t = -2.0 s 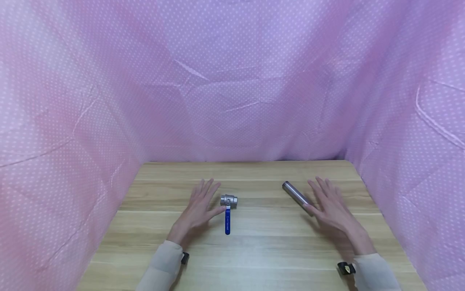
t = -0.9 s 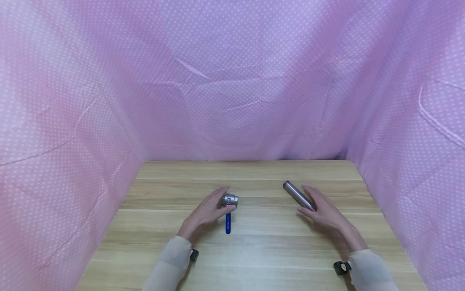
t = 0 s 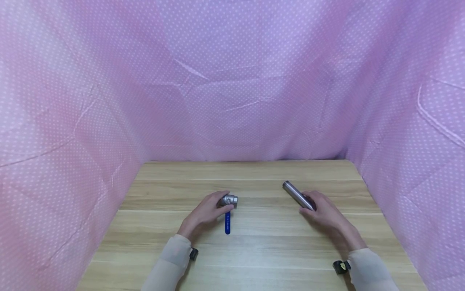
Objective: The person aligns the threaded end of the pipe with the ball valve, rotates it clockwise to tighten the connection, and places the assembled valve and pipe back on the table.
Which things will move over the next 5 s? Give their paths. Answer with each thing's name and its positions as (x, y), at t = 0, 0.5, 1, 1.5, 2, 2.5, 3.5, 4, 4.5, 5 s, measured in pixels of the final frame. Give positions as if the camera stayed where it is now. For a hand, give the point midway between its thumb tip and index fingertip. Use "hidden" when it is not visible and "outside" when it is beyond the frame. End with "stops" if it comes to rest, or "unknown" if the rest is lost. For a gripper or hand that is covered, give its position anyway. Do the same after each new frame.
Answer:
steel ball valve with blue handle: (229, 200) (228, 201) (228, 200) (227, 201) (226, 200) (226, 196) (231, 188) (234, 187) (236, 188) (238, 189)
threaded steel pipe: (299, 196) (299, 197) (300, 196) (301, 196) (303, 192) (303, 190) (307, 179) (301, 183) (293, 188) (289, 192)
left hand: (229, 200) (229, 200) (230, 199) (228, 200) (226, 200) (226, 196) (229, 188) (232, 187) (234, 189) (235, 190)
right hand: (301, 203) (302, 204) (304, 204) (307, 201) (310, 196) (312, 194) (320, 186) (315, 189) (309, 193) (305, 197)

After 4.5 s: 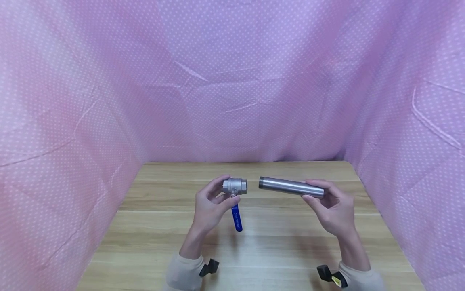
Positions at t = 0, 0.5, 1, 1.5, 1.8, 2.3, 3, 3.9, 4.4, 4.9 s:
threaded steel pipe: (291, 188) (287, 191) (287, 191) (286, 191) (285, 191) (284, 190) (283, 187) stops
right hand: (307, 193) (303, 196) (302, 196) (301, 196) (300, 195) (298, 193) (299, 187) stops

